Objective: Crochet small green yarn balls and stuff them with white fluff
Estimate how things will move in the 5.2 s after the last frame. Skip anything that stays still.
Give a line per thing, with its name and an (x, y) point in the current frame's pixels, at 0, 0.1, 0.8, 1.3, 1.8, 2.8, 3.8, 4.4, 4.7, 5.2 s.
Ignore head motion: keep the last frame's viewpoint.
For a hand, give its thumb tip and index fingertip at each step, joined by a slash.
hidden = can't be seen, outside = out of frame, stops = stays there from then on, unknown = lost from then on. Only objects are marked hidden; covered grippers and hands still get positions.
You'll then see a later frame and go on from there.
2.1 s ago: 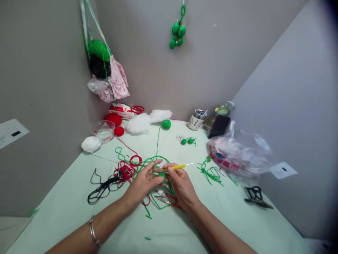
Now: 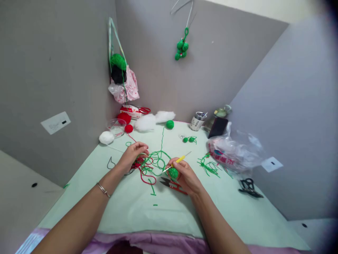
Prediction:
small green crocheted ball: (173, 173) (177, 173) (184, 174) (185, 172) (190, 174) (190, 170) (187, 190) (176, 194) (179, 195) (178, 201)
yellow-handled crochet hook: (180, 159) (183, 160) (192, 160) (195, 161) (197, 161) (200, 160) (215, 207) (208, 209) (210, 194) (209, 201)
loose green yarn strand: (157, 162) (159, 162) (162, 163) (164, 163) (172, 166) (166, 164) (172, 163) (165, 166) stops
left hand: (149, 146)/(147, 148) (152, 149)/(150, 151) (150, 151)/(149, 153) (150, 148)/(150, 148) (161, 149)/(168, 143) (160, 163)/(160, 161) (188, 185)/(181, 164) (175, 182)/(179, 174) (183, 191)/(177, 168) (182, 191)/(178, 170)
right hand: (173, 161)/(169, 164) (176, 161)/(172, 164) (185, 161)/(180, 164) (187, 161)/(181, 162) (192, 163)/(186, 165) (192, 159)/(187, 161) (191, 189)/(189, 183) (187, 194)/(182, 189) (192, 190)/(185, 187) (189, 193)/(183, 191)

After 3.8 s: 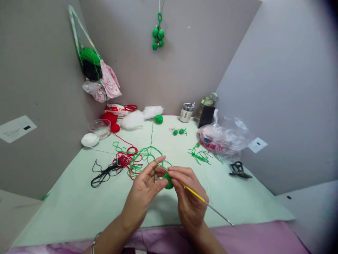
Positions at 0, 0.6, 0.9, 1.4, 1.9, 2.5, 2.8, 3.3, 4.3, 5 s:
small green crocheted ball: (168, 182) (158, 188) (162, 188) (160, 195) (161, 194) (158, 193) (157, 192) (160, 195) (161, 199) (159, 202)
yellow-handled crochet hook: (195, 194) (189, 198) (191, 181) (190, 189) (188, 187) (180, 208) (192, 183) (187, 183) (185, 187) (191, 181)
loose green yarn strand: (152, 157) (146, 161) stops
left hand: (168, 177)/(164, 156) (156, 175)/(162, 167) (163, 183)/(160, 161) (164, 184)/(161, 164) (162, 181)/(162, 165) (162, 182)/(157, 162) (158, 179)/(157, 163) (160, 180)/(160, 164) (163, 184)/(157, 162) (162, 183)/(163, 165)
right hand: (173, 180)/(167, 174) (170, 185)/(162, 181) (174, 181)/(167, 179) (171, 185)/(164, 183) (171, 182)/(163, 181) (165, 188)/(159, 183) (177, 181)/(169, 182) (173, 178)/(167, 179) (167, 183)/(158, 181) (179, 178)/(173, 181)

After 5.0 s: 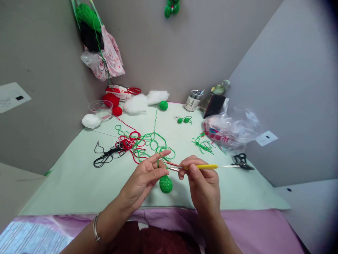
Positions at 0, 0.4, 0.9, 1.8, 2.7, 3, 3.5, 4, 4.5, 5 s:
small green crocheted ball: (166, 185) (173, 189) (175, 184) (173, 185) (165, 182) (163, 182) (157, 183) (155, 174) (159, 161) (163, 167)
yellow-handled crochet hook: (203, 167) (208, 172) (206, 168) (202, 175) (202, 174) (198, 173) (205, 165) (201, 160) (189, 144) (205, 160)
loose green yarn strand: (154, 144) (155, 144) (155, 144) (157, 145) (156, 144) (155, 144) (154, 144) (154, 138) (153, 130) (156, 136)
left hand: (170, 167)/(170, 150) (178, 174)/(171, 149) (178, 171)/(172, 149) (176, 168)/(173, 152) (173, 166)/(172, 152) (170, 166)/(171, 153) (167, 168)/(169, 155) (166, 158)/(167, 147) (168, 147)/(168, 137) (172, 152)/(173, 145)
right hand: (189, 164)/(183, 166) (190, 169)/(183, 171) (190, 167)/(182, 169) (182, 168)/(177, 168) (182, 167)/(174, 167) (179, 167)/(172, 167) (190, 163)/(184, 166) (186, 157)/(179, 159) (174, 144)/(169, 143) (185, 154)/(180, 151)

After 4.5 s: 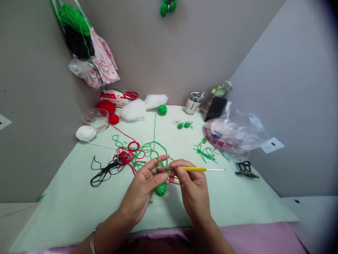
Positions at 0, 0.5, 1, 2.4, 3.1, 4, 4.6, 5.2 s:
small green crocheted ball: (161, 188) (166, 194) (174, 213) (177, 220) (172, 217) (166, 216) (114, 200) (114, 208)
yellow-handled crochet hook: (194, 169) (212, 190) (231, 211) (208, 248) (232, 209) (195, 198) (95, 202) (85, 222)
red thread snips: (173, 179) (173, 179) (173, 179) (173, 179) (173, 179) (172, 179) (171, 178) (148, 193)
loose green yarn strand: (153, 151) (155, 154) (156, 158) (155, 158) (155, 158) (155, 159) (158, 161) (161, 162)
left hand: (171, 172)/(169, 156) (175, 177)/(175, 164) (186, 195)/(183, 175) (189, 204)/(176, 170) (186, 200)/(180, 172) (177, 194)/(171, 192) (106, 192)/(102, 181) (105, 202)/(98, 187)
right hand: (177, 168)/(171, 167) (190, 179)/(183, 177) (206, 202)/(198, 202) (186, 210)/(183, 208) (208, 198)/(201, 203) (180, 194)/(179, 180) (181, 171)/(174, 176) (149, 200)/(151, 188)

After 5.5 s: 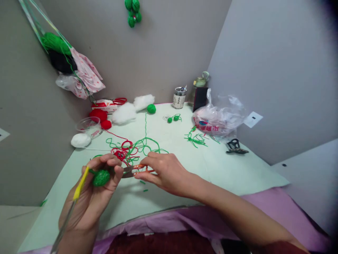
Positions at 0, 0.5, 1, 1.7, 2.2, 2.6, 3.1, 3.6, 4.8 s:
small green crocheted ball: (101, 178) (110, 175) (144, 177) (142, 178) (136, 176) (139, 180) (138, 160) (133, 157) (162, 127)
yellow-handled crochet hook: (80, 184) (103, 176) (163, 171) (189, 145) (161, 166) (169, 168) (172, 135) (170, 130) (171, 129)
red thread snips: (135, 170) (195, 105) (169, 142) stops
left hand: (91, 166)/(90, 165) (105, 158)/(99, 163) (146, 163)/(145, 164) (154, 173)/(146, 174) (148, 170)/(150, 164) (144, 176)/(147, 179) (142, 160)/(142, 156) (129, 153)/(138, 156) (139, 134)/(149, 137)
right hand: (135, 177)/(142, 169) (195, 120)/(193, 106) (150, 182)/(144, 152) (188, 139)/(174, 129) (149, 171)/(155, 184) (151, 177)/(152, 183) (157, 142)/(155, 147) (154, 136)/(154, 140) (158, 127)/(158, 125)

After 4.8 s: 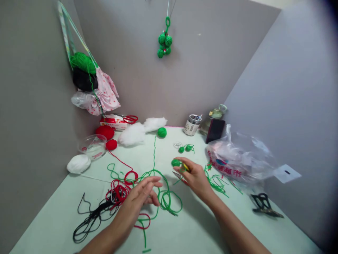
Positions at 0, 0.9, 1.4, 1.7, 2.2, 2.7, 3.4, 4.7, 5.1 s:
small green crocheted ball: (176, 163) (190, 162) stops
yellow-handled crochet hook: (185, 167) (195, 167) stops
loose green yarn strand: (163, 192) (163, 192) (152, 190) (154, 191) (152, 207) (155, 206) (160, 193) (160, 205) (159, 201)
left hand: (153, 179)/(161, 179) (124, 171)/(126, 172) (144, 192)/(145, 171) (125, 161)/(126, 166) (92, 119)/(99, 128) (92, 117)/(98, 123) (150, 189)/(154, 181) (175, 240)/(171, 240) (191, 253)/outside
right hand: (174, 166)/(172, 161) (169, 174)/(166, 176) (153, 186)/(154, 188) (178, 192)/(174, 183) (171, 168)/(167, 167) (179, 184)/(177, 187) (256, 218)/(251, 204) (203, 237)/(197, 229) outside

